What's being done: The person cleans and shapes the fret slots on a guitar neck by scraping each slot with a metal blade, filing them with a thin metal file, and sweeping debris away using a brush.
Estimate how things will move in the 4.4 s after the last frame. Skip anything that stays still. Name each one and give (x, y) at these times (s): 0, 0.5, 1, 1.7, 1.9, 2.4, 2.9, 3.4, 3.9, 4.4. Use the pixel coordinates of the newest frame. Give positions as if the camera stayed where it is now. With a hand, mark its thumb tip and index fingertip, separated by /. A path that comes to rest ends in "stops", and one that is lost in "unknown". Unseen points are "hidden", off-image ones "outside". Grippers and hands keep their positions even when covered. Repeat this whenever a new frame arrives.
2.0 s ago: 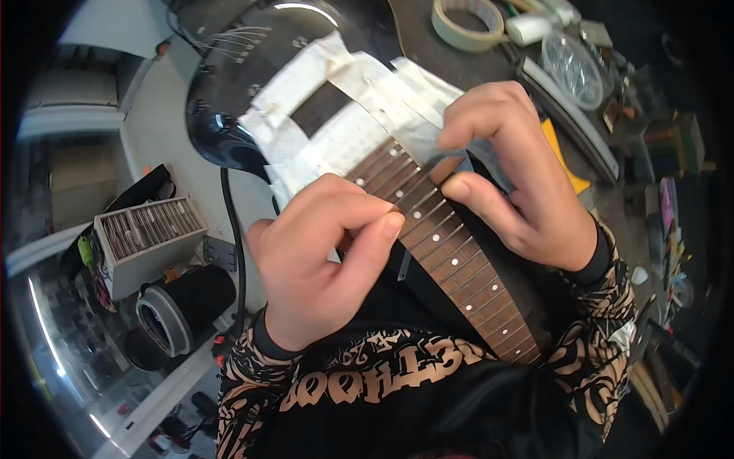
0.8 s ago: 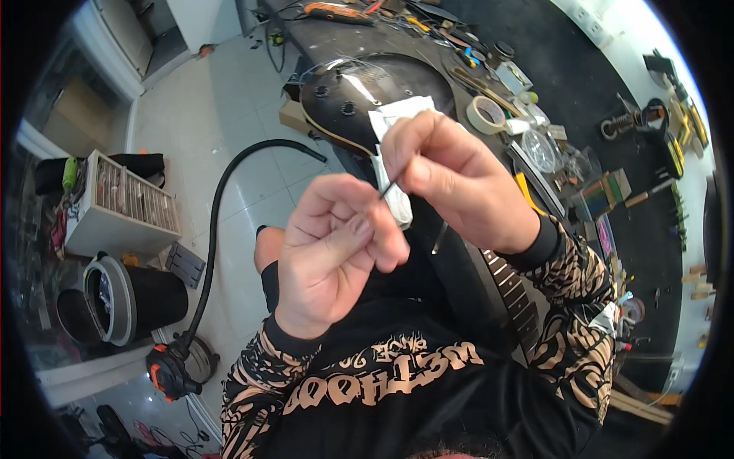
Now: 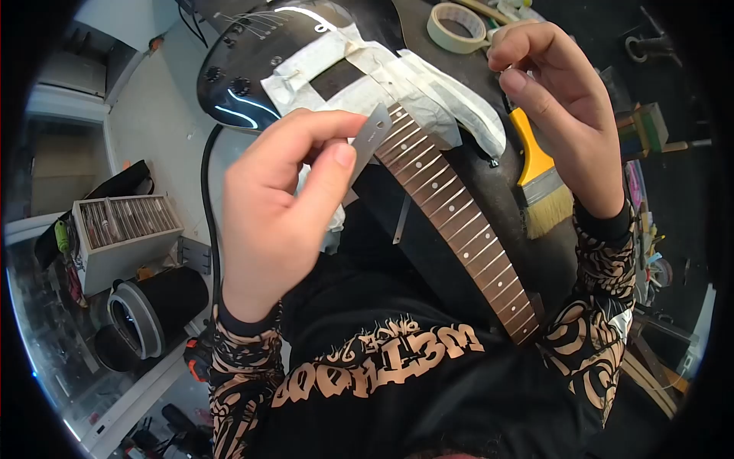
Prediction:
thin metal blade: (359, 149) (408, 157) (414, 154) (416, 158) (417, 154) (422, 159) (417, 150) (419, 161) (417, 155) (414, 153)
left hand: (343, 152)/(357, 130) (392, 177)/(405, 148) (397, 172)/(405, 151) (400, 176)/(413, 154) (398, 172)/(410, 152) (399, 175)/(415, 152) (396, 171)/(409, 148) (396, 179)/(413, 153) (393, 179)/(413, 150) (393, 168)/(408, 148)
right hand: (511, 83)/(499, 65) (439, 153)/(439, 137) (438, 145)/(445, 135) (441, 152)/(446, 137) (442, 150)/(449, 135) (446, 151)/(454, 137) (440, 141)/(448, 121) (447, 151)/(453, 134) (443, 148)/(452, 132) (440, 147)/(450, 127)

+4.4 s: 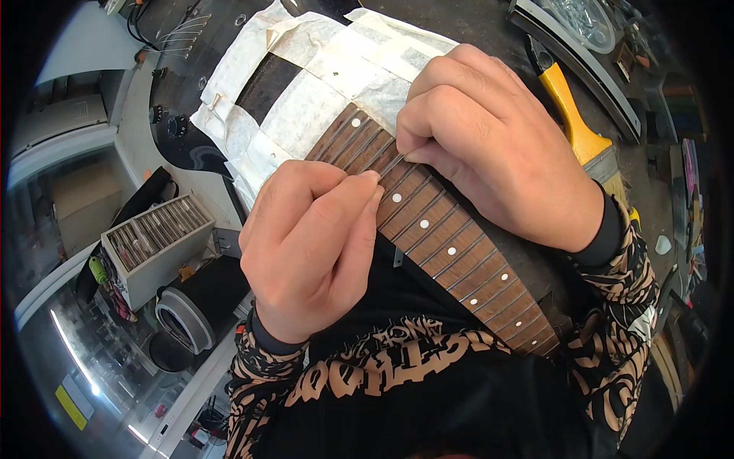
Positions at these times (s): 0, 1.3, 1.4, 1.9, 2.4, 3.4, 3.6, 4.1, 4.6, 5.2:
thin metal blade: (381, 177) (383, 173) (384, 173) (387, 191) (368, 191) (368, 197) (372, 206) (372, 204) (367, 193) (360, 199)
left hand: (361, 195)/(368, 177) (361, 201)/(368, 176) (361, 198)/(370, 175) (362, 203)/(376, 183) (348, 211)/(354, 198) (350, 215)/(361, 201) (349, 220)/(358, 207) (348, 215)/(357, 202) (350, 221)/(359, 198) (338, 216)/(340, 205)
right hand: (421, 153)/(421, 138) (424, 151)/(425, 139) (423, 150)/(425, 137) (430, 164)/(425, 153) (407, 177)/(395, 153) (415, 179)/(410, 170) (418, 183)/(409, 172) (412, 181)/(410, 171) (409, 177)/(406, 165) (408, 163)/(407, 155)

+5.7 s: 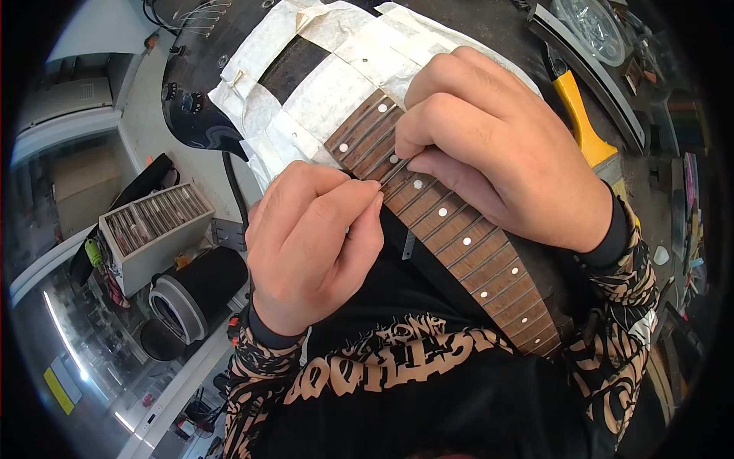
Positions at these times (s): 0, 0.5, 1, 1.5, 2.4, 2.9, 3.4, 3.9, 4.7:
thin metal blade: (383, 182) (389, 188) (388, 181) (390, 179) (377, 190) (391, 195) (395, 194) (392, 191) (377, 194)
left hand: (365, 202)/(368, 186) (370, 207)/(376, 189) (371, 204)/(374, 182) (374, 200)/(379, 184) (360, 206)/(360, 197) (364, 204)/(378, 190) (366, 206)/(381, 190) (364, 204)/(379, 187) (356, 215)/(363, 195)
right hand: (424, 161)/(418, 144) (431, 170)/(433, 157) (429, 161)/(428, 150) (434, 159)/(433, 148) (425, 161)/(426, 149) (430, 171)/(436, 160) (436, 169)/(436, 160) (436, 167)/(436, 157) (420, 173)/(418, 165)

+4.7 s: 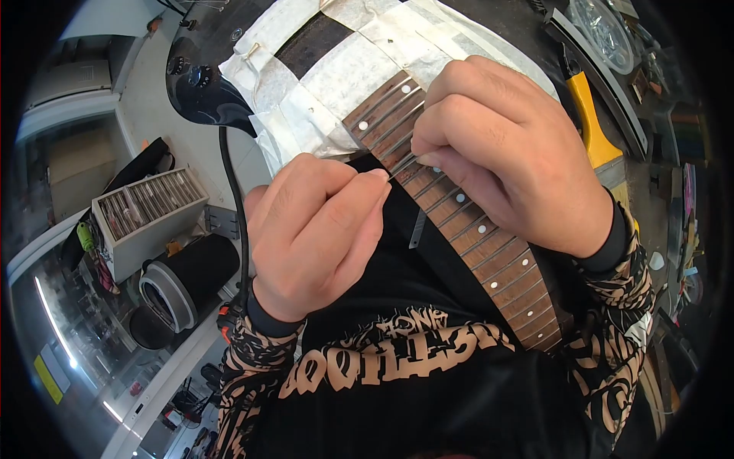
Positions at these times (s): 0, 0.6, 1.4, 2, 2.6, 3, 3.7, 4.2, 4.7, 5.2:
thin metal blade: (392, 174) (399, 188) (388, 187) (392, 199) (384, 192) (385, 194) (388, 188) (391, 191) (399, 188) (398, 187)
left hand: (366, 197)/(378, 175) (369, 196)/(382, 185) (362, 199)/(374, 183) (369, 207)/(377, 193) (360, 212)/(369, 190) (361, 207)/(372, 193) (367, 201)/(376, 188) (367, 202)/(380, 188) (377, 203)/(386, 190) (372, 198)/(386, 186)
right hand: (437, 157)/(439, 146) (447, 170)/(441, 160) (439, 168)/(428, 156) (443, 178)/(433, 167) (438, 173)/(420, 160) (437, 174)/(422, 163) (439, 167)/(425, 154) (440, 171)/(429, 158) (447, 169)/(441, 156) (441, 166)/(439, 155)

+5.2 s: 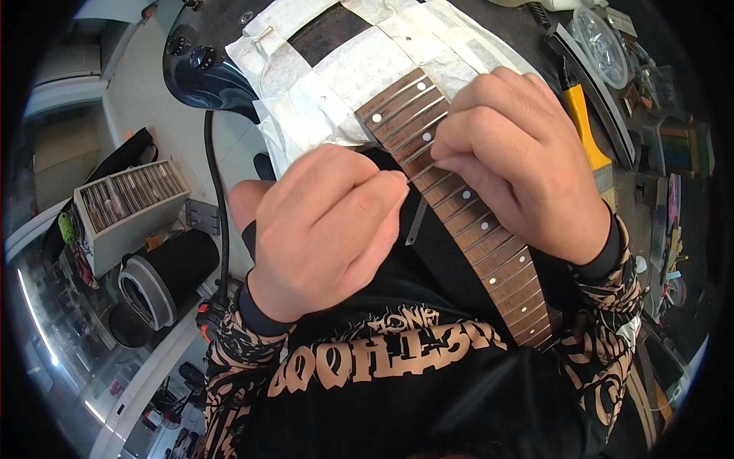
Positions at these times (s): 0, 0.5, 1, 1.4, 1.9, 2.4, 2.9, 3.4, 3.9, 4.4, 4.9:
thin metal blade: (411, 179) (407, 166) (418, 179) (401, 165) (419, 177) (419, 158) (429, 164) (432, 153) (440, 153) (443, 138) (186, 159)
left hand: (380, 190)/(400, 176) (378, 194)/(395, 171) (387, 192)/(404, 175) (373, 179)/(383, 161) (385, 185)/(406, 171) (390, 178)/(409, 163) (397, 173)/(418, 160) (402, 168)/(423, 155) (413, 164)/(434, 150) (418, 158)/(440, 143) (164, 190)/(166, 141)
right hand: (452, 161)/(455, 149) (451, 155)/(453, 145) (461, 163)/(459, 149) (499, 118)/(497, 87) (461, 159)/(468, 146) (463, 141)/(467, 132) (469, 150)/(473, 136) (474, 139)/(478, 126) (478, 141)/(485, 129) (482, 127)/(490, 117) (574, 153)/(597, 140)

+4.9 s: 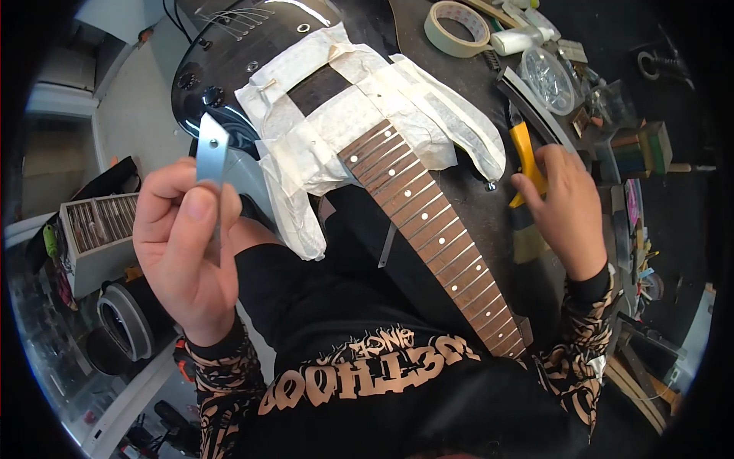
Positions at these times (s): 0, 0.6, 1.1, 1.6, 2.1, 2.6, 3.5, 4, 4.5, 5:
thin metal blade: (211, 178) (178, 283) (183, 302) (165, 289) (175, 234) (192, 187) (321, 189) (380, 193) (378, 217) (377, 210)
yellow-handled paintbrush: (530, 181) (405, 194) (426, 179) (547, 202) (535, 212) (533, 215) hidden hidden hidden hidden
left hand: (191, 199)/(196, 161) (165, 290)/(161, 234) (176, 302)/(179, 290) (162, 301)/(163, 283) (148, 259)/(155, 244) (193, 223)/(170, 209) (344, 219)/(375, 201) (354, 215)/(360, 189) (357, 233)/(361, 211) (356, 225)/(360, 204)
right hand: (523, 178)/(544, 164) (492, 118)/(459, 82) (447, 143)/(458, 93) (535, 195)/(554, 183) (525, 213)/(538, 194) (526, 219)/(538, 199) (423, 200)/(408, 137) (424, 184)/(422, 168) (410, 209)/(399, 185) (406, 205)/(398, 179)

